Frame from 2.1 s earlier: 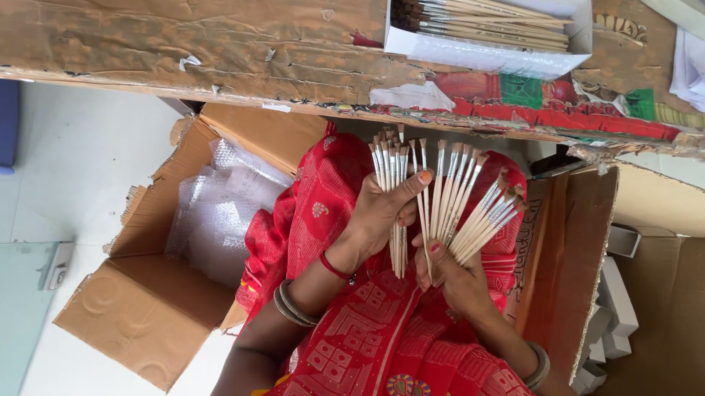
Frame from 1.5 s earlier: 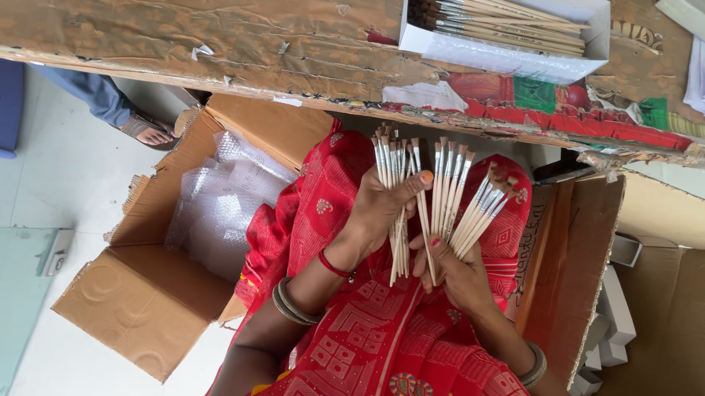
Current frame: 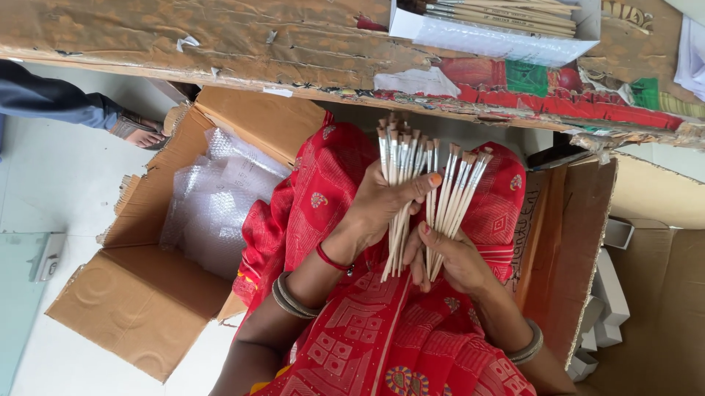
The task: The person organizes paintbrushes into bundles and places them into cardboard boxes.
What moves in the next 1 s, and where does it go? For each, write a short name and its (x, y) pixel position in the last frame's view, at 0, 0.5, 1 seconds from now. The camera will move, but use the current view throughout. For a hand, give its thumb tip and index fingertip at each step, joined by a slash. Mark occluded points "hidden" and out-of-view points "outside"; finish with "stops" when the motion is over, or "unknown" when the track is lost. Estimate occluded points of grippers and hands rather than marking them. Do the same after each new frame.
left hand: (432, 180)/(425, 174) (443, 189)/(440, 177) (439, 187)/(434, 177)
right hand: (430, 223)/(411, 244) (437, 231)/(414, 260) (430, 229)/(413, 261)

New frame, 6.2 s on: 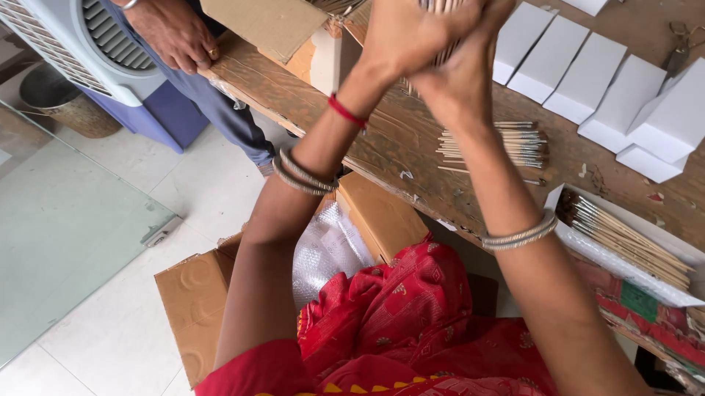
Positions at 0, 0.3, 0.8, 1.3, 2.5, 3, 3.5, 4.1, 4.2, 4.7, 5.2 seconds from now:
large bundle of wooden paintbrushes: (443, 22) (418, 121) (402, 94) (395, 90) (387, 140) stops
handful of wooden paintbrushes: hidden hidden hidden hidden (495, 366) outside outside (511, 388) (511, 386) (518, 391) outside
small bunch of wooden paintbrushes: hidden hidden hidden hidden hidden hidden hidden hidden hidden (498, 359) (559, 368)
right hand: (395, 65)/(454, 13) (382, 153)/(397, 124) (391, 100)/(392, 96) (405, 97)/(405, 100) (462, 380)/(449, 371) outside outside (482, 390)/(474, 371) (484, 389)/(475, 371) (492, 391)/(481, 376) outside/(485, 392)

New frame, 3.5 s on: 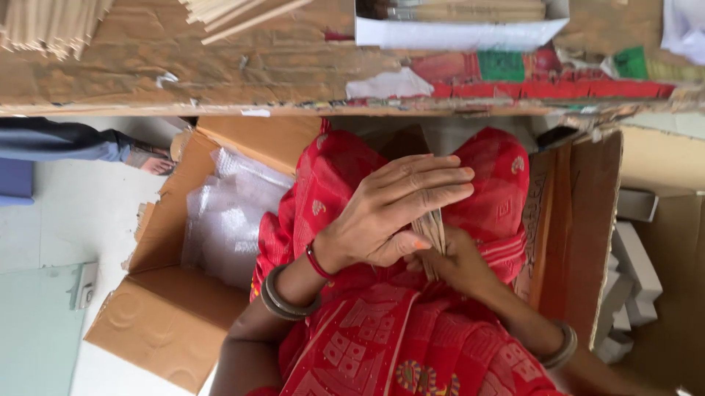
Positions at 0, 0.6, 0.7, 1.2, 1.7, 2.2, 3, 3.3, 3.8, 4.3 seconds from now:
handful of wooden paintbrushes: (430, 229) (438, 210) (437, 208) (449, 207) (461, 229) (476, 206) (421, 197) (427, 199) (430, 201) (435, 203)
small bunch of wooden paintbrushes: hidden hidden hidden (413, 194) (450, 170) (526, 120) (367, 192) (357, 197) (366, 193) (367, 191)
left hand: (425, 215)/(453, 173) (415, 192)/(417, 185) (414, 190)/(416, 185) (411, 180)/(414, 170) outside (522, 132)/(529, 129) (387, 166)/(391, 169) (364, 154)/(373, 165) (381, 158)/(391, 167) (382, 157)/(393, 163)
right hand: (419, 248)/(411, 248) (417, 229)/(407, 217) (418, 227)/(408, 215) (427, 223)/(415, 216) (441, 238)/(431, 224) (453, 220)/(444, 207) (403, 216)/(390, 214) (408, 214)/(396, 213) (409, 215)/(395, 218) (415, 216)/(400, 223)

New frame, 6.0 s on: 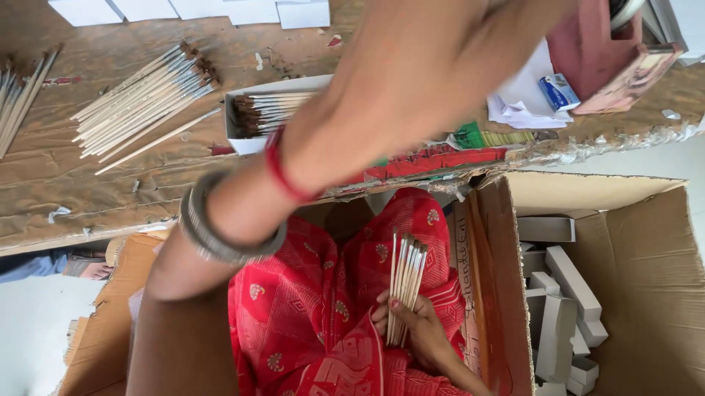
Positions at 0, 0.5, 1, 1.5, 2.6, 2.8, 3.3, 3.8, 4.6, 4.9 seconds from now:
bundle of wooden paintbrushes: (145, 101) (145, 101) (145, 101) (145, 101) (210, 91) (239, 82) (96, 65) (371, 144) (527, 139) (501, 161)
handful of wooden paintbrushes: (404, 288) (340, 260) (329, 264) (338, 258) (38, 44) (55, 100) hidden hidden hidden hidden
small bunch of wooden paintbrushes: hidden (280, 275) (268, 275) (135, 245) hidden hidden hidden hidden hidden hidden
white paper slip: hidden hidden hidden hidden hidden hidden (530, 74) (530, 74) (533, 79) (462, 63)
left hand: (520, 77)/(491, 90) (293, 244)/(304, 248) (273, 240)/(283, 243) (156, 223)/(176, 243) (211, 89)/(200, 67) (208, 74)/(194, 52) (147, 58)/(123, 56) (368, 143)/(369, 127) (491, 130)/(505, 129) (489, 159)/(495, 159)
right hand: (393, 298)/(380, 300) (334, 284)/(320, 288) (325, 286)/(312, 299) (328, 280)/(320, 296) (33, 61)/(50, 43) (30, 94)/(52, 80) outside (559, 66)/(564, 71) (563, 51)/(549, 62) (463, 20)/(454, 29)

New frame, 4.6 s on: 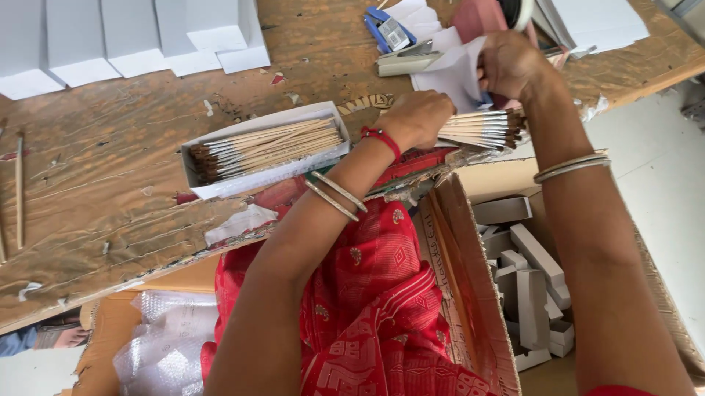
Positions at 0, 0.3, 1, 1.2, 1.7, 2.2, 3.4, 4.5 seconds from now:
bundle of wooden paintbrushes: (463, 128) (439, 160) (144, 100) (202, 83) (271, 114) (264, 142) (253, 184) (253, 184)
open white cardboard box: (267, 150) (267, 150) (267, 150) (267, 150) (267, 150) (260, 153) (257, 183) (259, 191)
white paper slip: (454, 73) (383, 77) (262, 157) (276, 151) (282, 151) hidden hidden hidden
left hand: (428, 128)/(440, 124) (430, 159)/(435, 158) (184, 113)/(185, 93) (233, 101)/(229, 90) (278, 164)/(255, 113) (283, 165)/(252, 122) (209, 244)/(158, 162) (391, 137)/(408, 111)
right hand: (474, 43)/(465, 55) (374, 37)/(368, 46) (226, 165)/(226, 153) (236, 169)/(243, 158) (291, 71)/(269, 75) (263, 187)/(265, 112) (329, 191)/(310, 120) (460, 178)/(464, 185)

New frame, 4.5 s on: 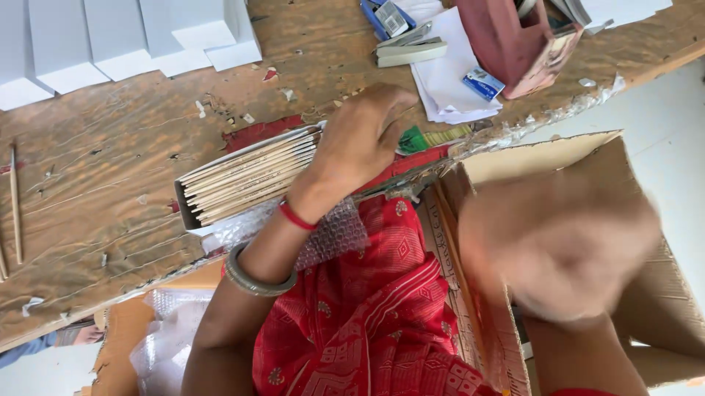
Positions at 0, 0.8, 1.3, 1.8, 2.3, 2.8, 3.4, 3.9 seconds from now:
white paper slip: (449, 70) (450, 76) (452, 138) (307, 215) (261, 172) (274, 168) (257, 179) (258, 161)
bubble wrap piece: (308, 233) (308, 233) (308, 233) (308, 233) (308, 233) (308, 233) (308, 233) (253, 165)
left hand: (393, 125)/(409, 98) (447, 106)/(447, 87) (443, 144)/(415, 85) (240, 257)/(227, 250) (167, 185)/(142, 157) (272, 182)/(252, 153) (210, 262)/(202, 190) (201, 180)/(171, 155)
right hand: (461, 163)/(466, 171) (462, 55)/(460, 56) (454, 112)/(448, 120) (339, 161)/(339, 164) (302, 132)/(322, 132) (286, 153)/(287, 130) (345, 199)/(275, 174) (295, 130)/(285, 113)

